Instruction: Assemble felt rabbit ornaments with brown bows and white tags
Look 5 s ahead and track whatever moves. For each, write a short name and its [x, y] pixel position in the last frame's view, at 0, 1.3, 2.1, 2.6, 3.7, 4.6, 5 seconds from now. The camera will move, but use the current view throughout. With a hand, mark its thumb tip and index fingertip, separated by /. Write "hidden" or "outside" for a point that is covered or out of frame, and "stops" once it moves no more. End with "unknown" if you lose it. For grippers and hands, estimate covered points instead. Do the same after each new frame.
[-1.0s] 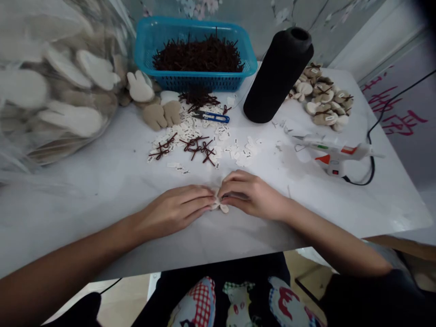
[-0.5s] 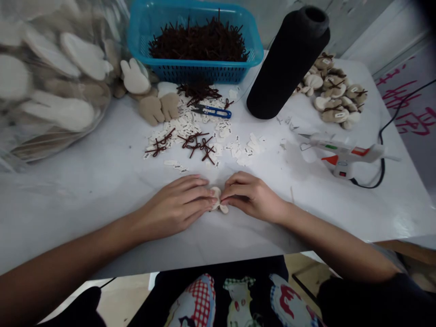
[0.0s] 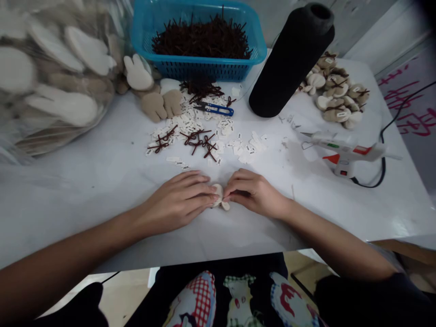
felt rabbit with brown bow and tag: [219, 196] [219, 196] [212, 188] [221, 184] hidden hidden hidden
left hand: [209, 202]/[220, 201] [208, 201]/[221, 199] [204, 182]/[207, 184] [213, 192]/[211, 190] unknown
right hand: [226, 198]/[224, 201] [227, 199]/[223, 200] [225, 212]/[218, 172] [221, 188]/[214, 187] unknown

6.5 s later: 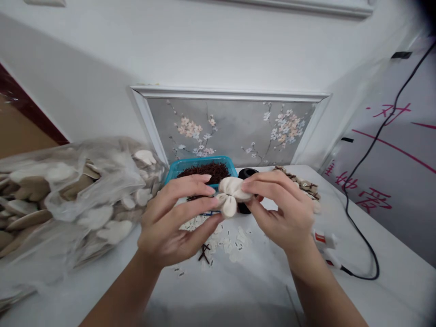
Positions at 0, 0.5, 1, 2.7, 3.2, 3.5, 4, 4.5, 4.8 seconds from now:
felt rabbit with brown bow and tag: [230, 195] [230, 202] [237, 188] hidden hidden hidden hidden hidden hidden
left hand: [219, 211]/[222, 205] [214, 218]/[224, 221] [220, 195]/[222, 185] unknown
right hand: [250, 192]/[241, 194] [247, 198]/[239, 205] [249, 194]/[240, 185] [265, 208]/[267, 207] [237, 319]/[238, 314] [238, 316]/[233, 312] [238, 314]/[234, 307] stops

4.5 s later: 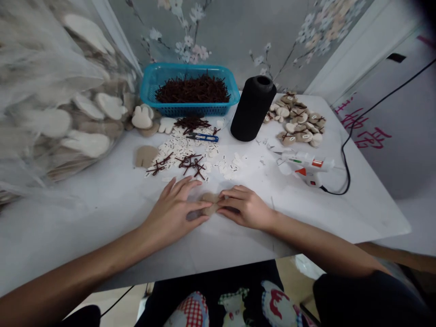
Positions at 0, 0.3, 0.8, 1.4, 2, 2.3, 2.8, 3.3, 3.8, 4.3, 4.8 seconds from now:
plain tan felt rabbit: [211, 203] [210, 204] [208, 205] [213, 206] [216, 206] [214, 210] [211, 207] [209, 208] [211, 209] [226, 184] [224, 185]
left hand: [206, 216]/[209, 207] [202, 213]/[203, 209] [201, 211]/[202, 209] [209, 200]/[208, 188] [213, 215]/[216, 214] [217, 224]/[218, 211] [204, 221]/[209, 214] [199, 217]/[202, 212] [194, 175]/[196, 172] [228, 105]/[226, 106] [246, 137]/[241, 142]
right hand: [220, 212]/[218, 208] [219, 212]/[218, 208] [220, 209]/[217, 213] [230, 207]/[220, 212] [219, 217]/[220, 208] [219, 217]/[218, 209] [217, 217]/[217, 210] [220, 212]/[217, 216] [225, 209]/[222, 216] [239, 190]/[237, 194] [238, 190]/[238, 195]

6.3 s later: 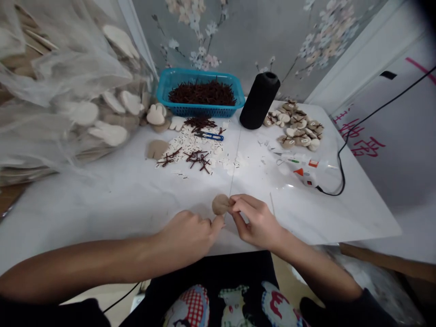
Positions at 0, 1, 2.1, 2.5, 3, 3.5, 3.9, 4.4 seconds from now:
plain tan felt rabbit: [221, 205] [222, 213] [226, 214] [225, 203] [225, 210] [225, 210] [230, 213] [233, 202]
strand of black thread: [236, 163] [235, 174] [237, 169] [238, 166] [238, 165] [237, 163] [240, 155] hidden
left hand: [207, 229]/[214, 225] [216, 228]/[217, 236] [231, 198]/[224, 205] [228, 214]/[222, 218] [229, 199]/[222, 206] [228, 199]/[224, 206] [233, 204]/[243, 194] [231, 199]/[223, 199]
right hand: [235, 212]/[232, 219] [241, 218]/[238, 226] [241, 215]/[239, 222] [239, 208]/[235, 215] [234, 212]/[233, 210] [228, 209]/[226, 206] [237, 211]/[230, 213] [237, 197]/[234, 198]

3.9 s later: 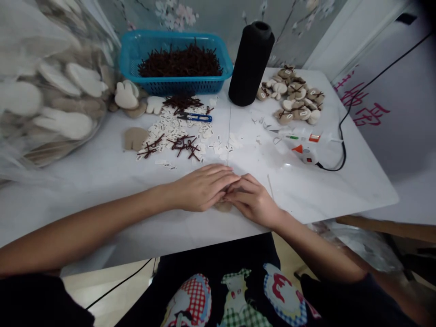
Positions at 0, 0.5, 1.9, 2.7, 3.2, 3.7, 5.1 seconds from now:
plain tan felt rabbit: [223, 203] [225, 191] [222, 175] [222, 135] [221, 96] outside outside
strand of black thread: [229, 138] hidden hidden [224, 107] hidden hidden hidden
left hand: [225, 193]/[236, 181] [224, 188]/[215, 188] [217, 173]/[204, 181] [224, 115]/[203, 120] [211, 45]/[199, 56] unknown
right hand: [230, 200]/[224, 202] [230, 185]/[226, 186] [221, 176]/[223, 170] [223, 139]/[231, 144] [224, 92]/[240, 107] unknown

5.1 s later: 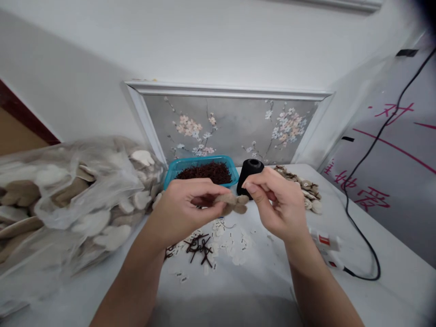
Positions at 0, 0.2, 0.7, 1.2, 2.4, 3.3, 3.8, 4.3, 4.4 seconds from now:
plain tan felt rabbit: [232, 202] [229, 198] [241, 210] [215, 174] [234, 215] [235, 189] [226, 184] [233, 184] [237, 187]
strand of black thread: hidden hidden hidden [229, 202] hidden [236, 226] [235, 203] [235, 226] [237, 228]
left hand: [225, 203]/[236, 201] [223, 198]/[232, 194] [234, 208]/[243, 205] [211, 174]/[202, 171] [229, 213]/[234, 221] [229, 193]/[225, 192] [222, 193]/[222, 195] [232, 196]/[234, 198] [240, 196]/[231, 197]
right hand: [252, 186]/[246, 194] [247, 194]/[243, 206] [252, 182]/[250, 191] [241, 190]/[239, 197] [249, 206]/[250, 219] [244, 189]/[243, 198] [239, 188]/[235, 194] [241, 191]/[235, 197] [241, 200]/[232, 201]

